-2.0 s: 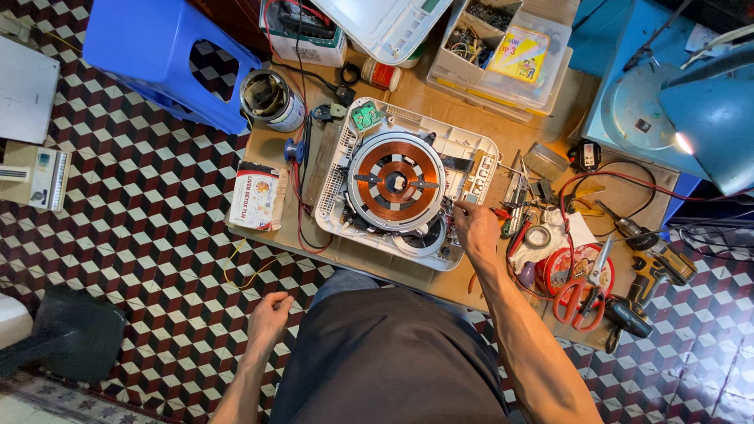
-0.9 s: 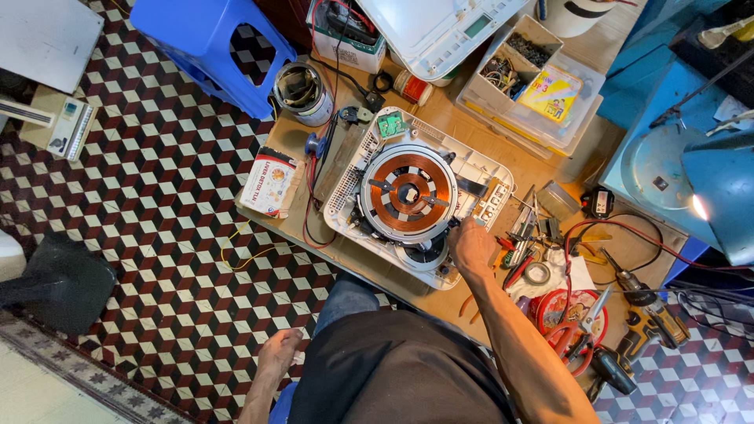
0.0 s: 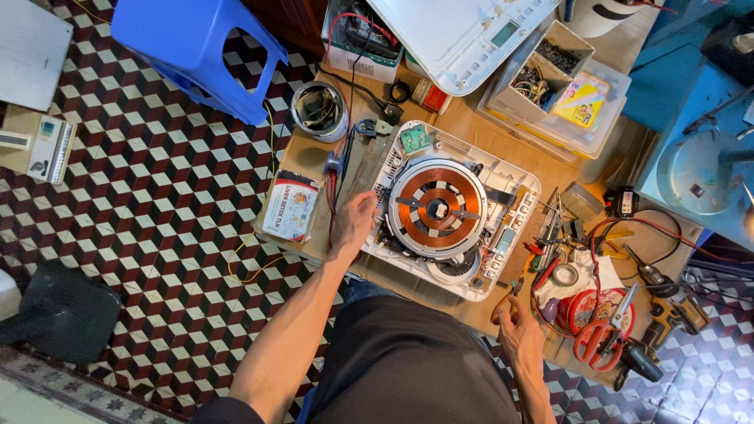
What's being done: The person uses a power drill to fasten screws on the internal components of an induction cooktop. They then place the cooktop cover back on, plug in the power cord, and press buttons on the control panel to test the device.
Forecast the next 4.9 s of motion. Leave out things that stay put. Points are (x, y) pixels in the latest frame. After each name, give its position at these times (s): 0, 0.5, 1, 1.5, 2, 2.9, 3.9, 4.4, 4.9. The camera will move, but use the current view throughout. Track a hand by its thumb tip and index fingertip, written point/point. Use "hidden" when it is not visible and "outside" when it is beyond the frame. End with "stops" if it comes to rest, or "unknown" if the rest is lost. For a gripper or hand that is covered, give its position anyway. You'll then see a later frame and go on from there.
yellow and black cordless drill: (668, 318) (668, 318) (668, 318) (668, 318) (674, 314) outside (578, 343) (594, 286) (579, 203)
left hand: (375, 201)/(374, 196) (398, 189)/(396, 187) (507, 218)/(496, 218) (534, 175)/(526, 169) (519, 172)/(509, 171) (554, 241)/(552, 240) (495, 206)/(500, 211) (502, 177)/(506, 185) (493, 172)/(501, 173)
right hand: (499, 307)/(510, 295) (510, 314)/(516, 309) (626, 328)/(651, 329) (677, 344)/(679, 344) (646, 331)/(661, 336) outside (531, 350)/(552, 329) (546, 296)/(561, 283) (540, 209)/(552, 215)

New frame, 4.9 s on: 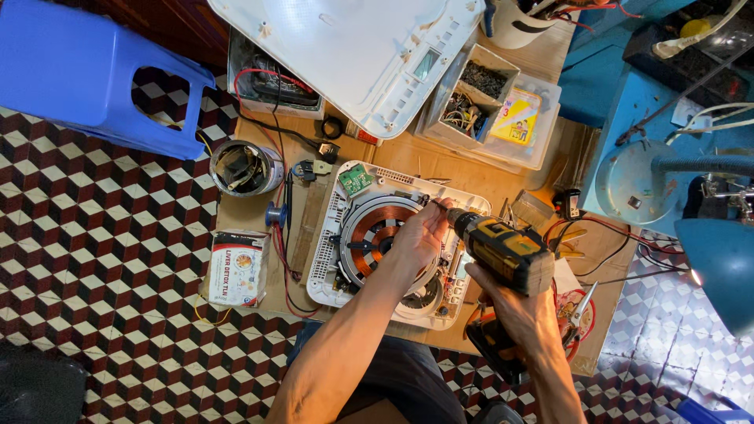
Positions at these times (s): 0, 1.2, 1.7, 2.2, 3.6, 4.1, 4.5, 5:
yellow and black cordless drill: (504, 257) (494, 215) (477, 207) (474, 205) (479, 199) (540, 264) (529, 255) (545, 349)
left hand: (432, 203)/(441, 201) (413, 206)/(417, 203) (329, 241)/(322, 227) (363, 260)/(320, 226) (377, 259)/(323, 223) (432, 236)/(417, 205) (416, 256)/(406, 231) (453, 227)/(459, 235)
right hand: (468, 269)/(484, 263) (466, 237)/(474, 219) (444, 234)/(456, 223) (437, 238)/(446, 206) (470, 235)/(492, 218) (508, 275)/(512, 265) (502, 267)/(505, 261) (503, 348)/(508, 328)

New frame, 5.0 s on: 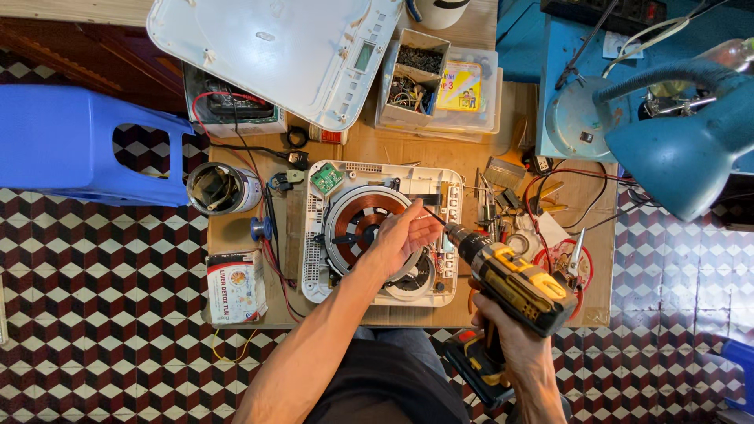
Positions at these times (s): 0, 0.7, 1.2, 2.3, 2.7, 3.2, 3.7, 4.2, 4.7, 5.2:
yellow and black cordless drill: (515, 286) (474, 220) (477, 216) (489, 357) (422, 402) (407, 412) (414, 391) (418, 377) (399, 361) (399, 353)
left hand: (416, 203)/(427, 212) (372, 250)/(381, 250) (390, 242)/(396, 244) (391, 262)/(402, 265) (335, 308)/(346, 311) (369, 313)/(379, 315) (381, 304)/(391, 305) (380, 304)/(388, 304) (368, 307)/(376, 310) (367, 312)/(371, 303)
right hand: (477, 294)/(479, 277) (451, 237)/(460, 228) (453, 232)/(461, 227) (463, 375)/(473, 351) (423, 420)/(422, 387) outside/(420, 383) (415, 415)/(424, 372) (417, 400)/(421, 374) (394, 383)/(408, 340) (389, 377)/(402, 351)

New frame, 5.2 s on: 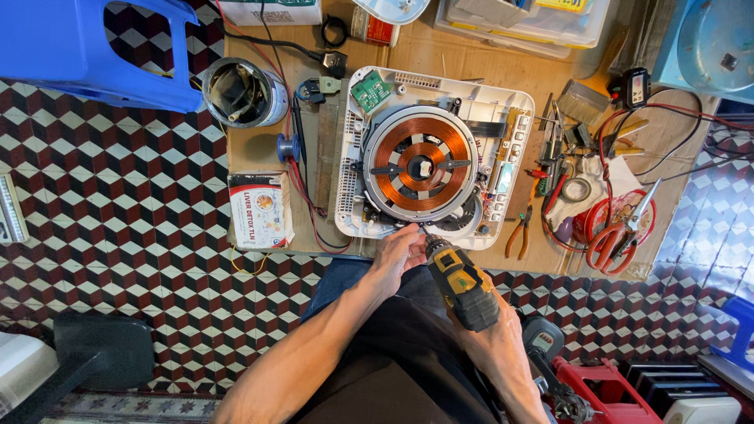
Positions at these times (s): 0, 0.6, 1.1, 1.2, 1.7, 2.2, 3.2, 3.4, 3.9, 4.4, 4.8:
yellow and black cordless drill: (461, 285) (474, 281) (599, 159) (595, 148) (580, 133) (596, 158) (544, 293) (516, 305) (517, 318) (543, 286) (551, 258)
left hand: (414, 235)/(416, 227) (417, 229)/(426, 229) (450, 183)/(454, 186) (445, 181)/(452, 183) (450, 178)/(456, 178) (476, 123)/(477, 127) (482, 174)/(494, 176) (480, 182)/(495, 183) (491, 194)/(499, 199) (492, 201)/(498, 195) (494, 192)/(485, 183)
right hand: (449, 308)/(463, 283) (466, 307)/(478, 275) (561, 177)/(564, 166) (557, 164)/(560, 156) (549, 151)/(550, 145) (559, 171)/(558, 165) (518, 307)/(523, 290) (512, 309)/(522, 290) (512, 319)/(527, 294) (519, 311)/(528, 296) (526, 278)/(535, 267)

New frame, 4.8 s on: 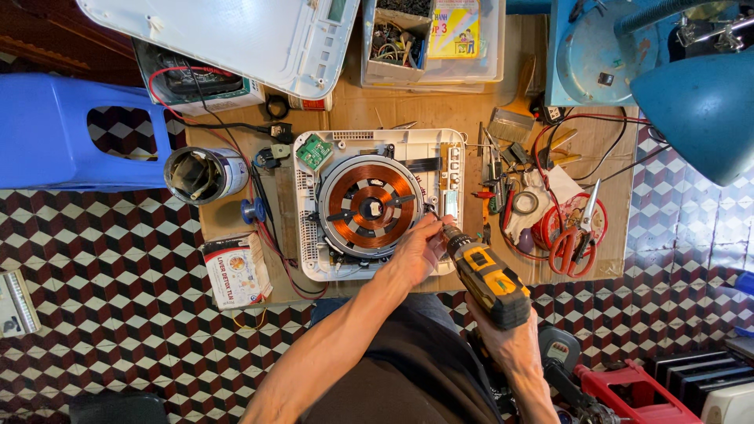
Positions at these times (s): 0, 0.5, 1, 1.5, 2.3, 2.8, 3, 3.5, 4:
yellow and black cordless drill: (489, 280) (490, 267) (490, 257) (484, 236) (485, 194) (456, 157) (468, 169) (472, 270) (389, 342)
left hand: (438, 224)/(433, 215) (438, 219)/(433, 215) (436, 217)/(436, 213) (430, 220)/(434, 218) (410, 220)/(420, 215) (383, 207)/(393, 203) (385, 195)/(394, 193) (372, 198)/(380, 191) (297, 274)/(311, 273)
right hand: (469, 304)/(478, 291) (471, 291)/(483, 284) (471, 280)/(485, 264) (466, 258)/(478, 244) (464, 219)/(472, 207) (438, 182)/(446, 177) (445, 193)/(451, 188) (440, 297)/(449, 283) (377, 377)/(380, 360)

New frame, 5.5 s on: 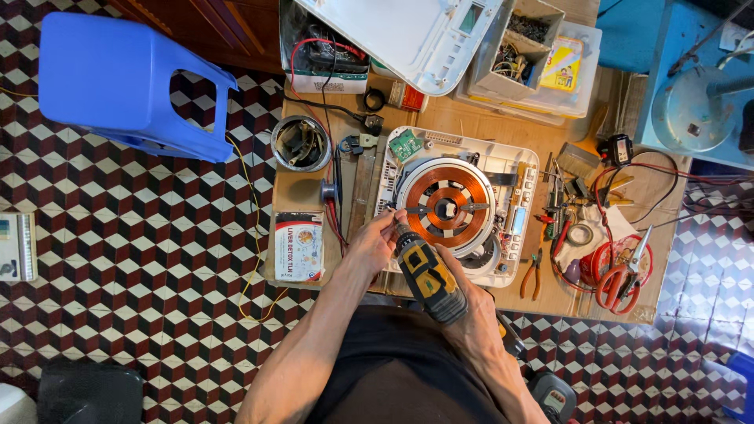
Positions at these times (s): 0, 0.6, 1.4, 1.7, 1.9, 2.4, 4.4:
yellow and black cordless drill: (429, 277) (430, 250) (414, 219) (411, 216) (411, 210) (408, 223) hidden
left hand: (390, 214)/(394, 212) (393, 214)/(397, 212) (375, 215)/(369, 196) (382, 219)/(381, 200) (379, 224)/(380, 204) (382, 225)/(378, 209) (464, 201)/(450, 182)
right hand: (424, 307)/(445, 246) (427, 274)/(441, 226) (407, 244)/(417, 228) (410, 244)/(419, 231) (410, 239)/(423, 225) (414, 239)/(399, 199) (597, 229)/(586, 219)

